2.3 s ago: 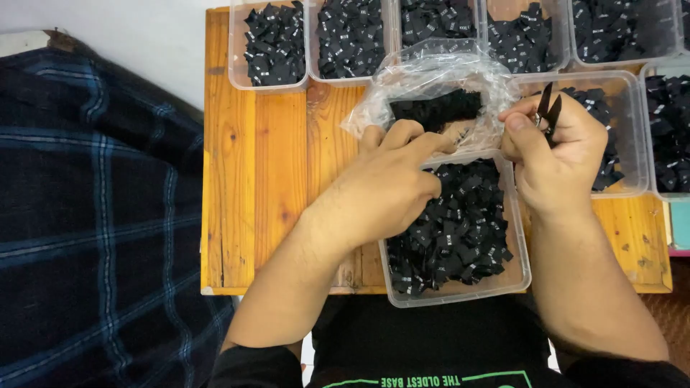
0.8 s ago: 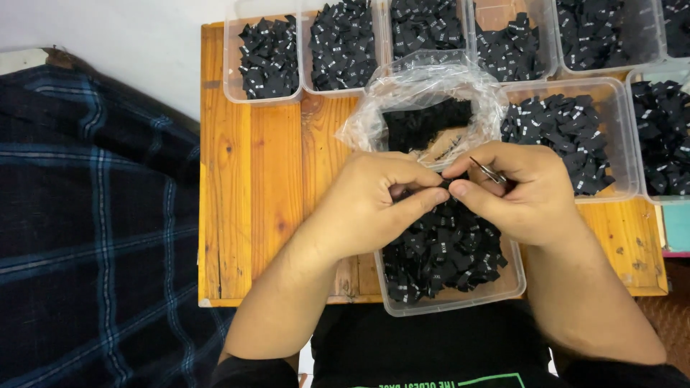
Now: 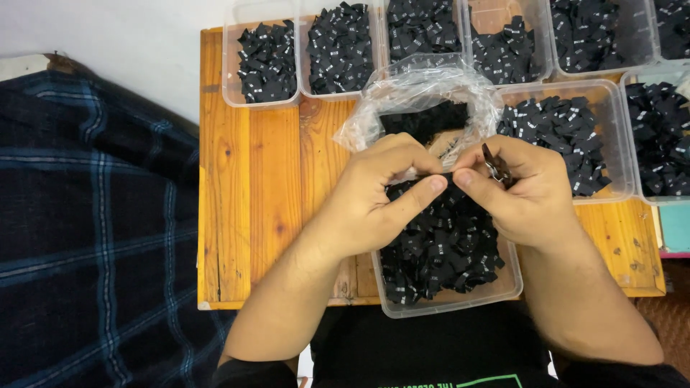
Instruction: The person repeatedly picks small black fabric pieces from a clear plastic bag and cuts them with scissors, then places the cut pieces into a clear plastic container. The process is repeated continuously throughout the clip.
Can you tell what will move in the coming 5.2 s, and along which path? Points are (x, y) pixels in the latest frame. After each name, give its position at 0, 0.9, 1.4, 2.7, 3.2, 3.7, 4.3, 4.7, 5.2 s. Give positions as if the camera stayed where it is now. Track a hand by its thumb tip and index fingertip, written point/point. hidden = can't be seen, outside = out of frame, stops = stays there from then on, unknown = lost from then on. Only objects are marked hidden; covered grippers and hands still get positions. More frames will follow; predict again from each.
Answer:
black thread snips: (496, 168) (467, 165) (451, 170) (449, 165) (441, 162) (489, 135) (483, 183) (479, 196) (496, 166)
small black fabric label: (448, 177) (428, 156) (428, 161) (435, 162) (431, 157) (436, 151) (444, 156) (430, 153) (445, 169)
left hand: (444, 180)/(444, 183) (426, 164)/(422, 146) (423, 165)/(418, 154) (434, 165)/(421, 143) (429, 161)/(416, 138) (437, 157)/(424, 132) (438, 163)/(410, 140) (431, 161)/(412, 142) (446, 174)/(434, 144)
right hand: (459, 172)/(459, 178) (469, 175)/(454, 181) (455, 182)/(444, 188) (451, 177)/(445, 184) (447, 172)/(454, 191) (492, 143)/(463, 151) (451, 157)/(455, 153) (432, 179)/(443, 164) (454, 171)/(455, 161)

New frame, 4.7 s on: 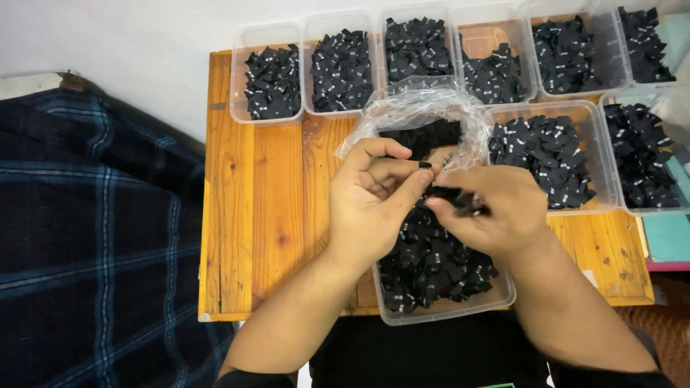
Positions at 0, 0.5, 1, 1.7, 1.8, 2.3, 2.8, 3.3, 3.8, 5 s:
black thread snips: (471, 205) (486, 177) (490, 170) (492, 172) (494, 170) (489, 179) (493, 175) (472, 170) (440, 180) (488, 167)
small black fabric label: (425, 165) (439, 180) (444, 181) (444, 180) (444, 180) (442, 179) (442, 179) (424, 169) (429, 176) (443, 173)
left hand: (426, 172)/(409, 155) (440, 184)/(429, 156) (436, 183)/(431, 153) (439, 184)/(433, 157) (439, 183)/(430, 157) (433, 177)/(439, 165) (439, 186)/(441, 167) (416, 169)/(419, 163) (423, 174)/(428, 172) (434, 180)/(441, 166)
right hand: (427, 190)/(438, 176) (448, 182)/(448, 173) (450, 178)/(450, 172) (451, 179)/(451, 171) (453, 177)/(454, 169) (446, 179)/(448, 172) (452, 175)/(452, 167) (466, 179)/(444, 173) (447, 186)/(436, 195) (449, 178)/(453, 167)

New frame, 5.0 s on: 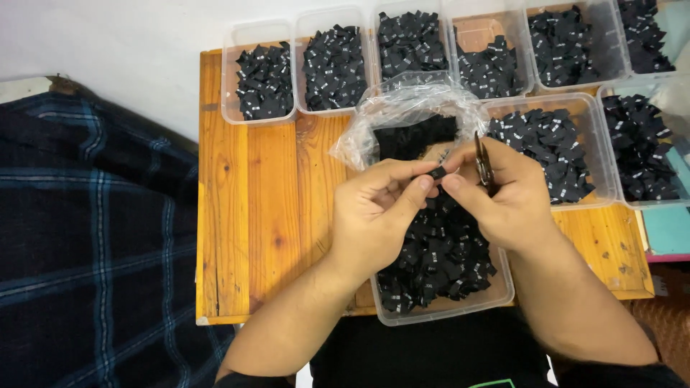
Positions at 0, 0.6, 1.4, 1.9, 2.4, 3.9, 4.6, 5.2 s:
black thread snips: (484, 165) (521, 144) (660, 86) (475, 29) (355, 56) (519, 137) (488, 148) (481, 145)
small black fabric label: (438, 172) (461, 155) (586, 95) hidden hidden hidden hidden hidden
left hand: (428, 180)/(435, 166) (398, 144)/(397, 131) (407, 150)/(408, 146) (393, 157)/(397, 152) (414, 222)/(424, 220) (417, 189)/(421, 190) (436, 167)/(439, 141) (433, 155)/(433, 146)
right hand: (445, 178)/(448, 166) (477, 159)/(476, 153) (609, 94)/(608, 99) (446, 44)/(453, 53) (344, 67)/(342, 67) (476, 142)/(466, 129) (448, 156)/(444, 151) (440, 143)/(438, 138)

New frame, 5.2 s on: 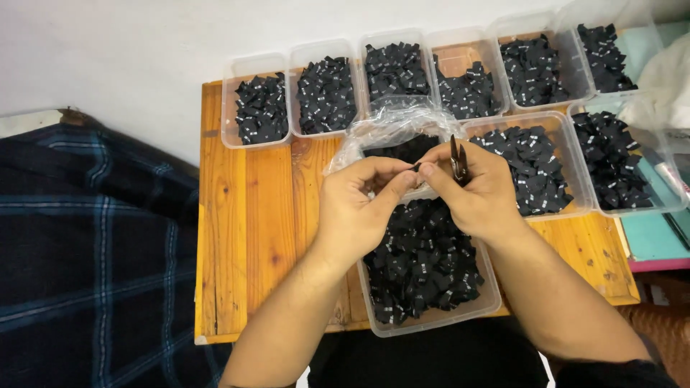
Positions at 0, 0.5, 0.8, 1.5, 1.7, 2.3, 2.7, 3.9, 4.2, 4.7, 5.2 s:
black thread snips: (458, 162) (461, 164) (463, 163) (467, 156) (464, 160) (466, 166) (459, 162) (421, 193) (420, 192) (423, 190) (464, 180)
small black fabric label: (416, 167) (418, 172) (418, 172) (416, 174) (415, 172) (416, 177) (403, 176) (401, 189) (400, 188) (403, 189) (408, 180)
left hand: (415, 172)/(415, 164) (414, 175)/(416, 168) (413, 173)/(415, 169) (412, 177)/(413, 172) (409, 175)/(411, 168) (419, 178)/(417, 164) (403, 177)/(404, 174) (404, 191)/(408, 194) (402, 191)/(409, 194) (402, 188)/(405, 189) (411, 187)/(406, 171)
right hand: (422, 161)/(420, 157) (424, 171)/(426, 165) (425, 172)/(425, 166) (434, 171)/(427, 172) (431, 175)/(425, 166) (427, 172)/(427, 166) (455, 170)/(430, 176) (423, 200)/(416, 204) (422, 200)/(418, 206) (425, 194)/(421, 204) (426, 193)/(427, 180)

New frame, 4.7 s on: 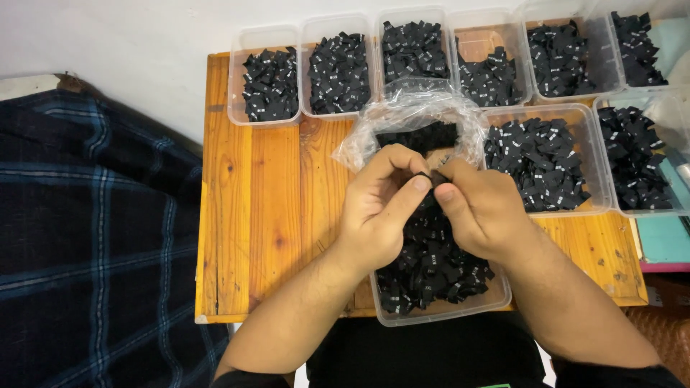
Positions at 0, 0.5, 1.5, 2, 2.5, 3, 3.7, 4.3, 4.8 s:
black thread snips: (440, 179) (485, 171) (489, 164) (499, 166) (493, 157) (494, 158) (478, 173) (447, 187) (444, 197)
small black fabric label: (424, 176) (428, 167) (417, 164) (425, 175) (437, 172) (434, 166) (422, 166) (427, 183) (430, 193)
left hand: (423, 175)/(427, 176) (432, 175)/(427, 158) (422, 169)/(409, 135) (433, 178)/(407, 125) (440, 182)/(442, 144) (431, 171)/(432, 156) (416, 168)/(424, 167) (422, 183)/(428, 191) (424, 192)/(428, 202)
right hand: (442, 183)/(436, 193) (444, 182)/(446, 168) (442, 172)/(443, 162) (451, 173)/(452, 159) (443, 171)/(444, 162) (439, 172)/(443, 158) (464, 181)/(434, 157) (444, 196)/(432, 178) (438, 211)/(430, 192)

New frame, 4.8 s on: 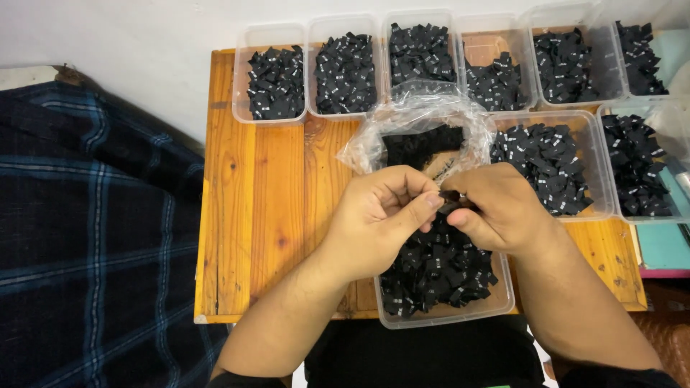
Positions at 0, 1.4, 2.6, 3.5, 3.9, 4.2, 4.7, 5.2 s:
black thread snips: (453, 199) (450, 201) (483, 178) (482, 179) (480, 183) (494, 175) stops
small black fabric label: (442, 195) (439, 195) (428, 162) (433, 169) (444, 186) stops
left hand: (436, 195)/(439, 204) (435, 191)/(439, 206) (424, 168)/(428, 155) (431, 173)/(439, 161) (450, 189)/(455, 167) (437, 185)/(439, 171) (438, 190)/(432, 177) (441, 194)/(435, 184)
right hand: (447, 214)/(438, 194) (447, 209)/(444, 205) (437, 189)/(440, 179) (436, 186)/(439, 180) (445, 196)/(452, 194) (459, 188)/(456, 179) (456, 189)/(453, 179) (453, 190)/(452, 184)

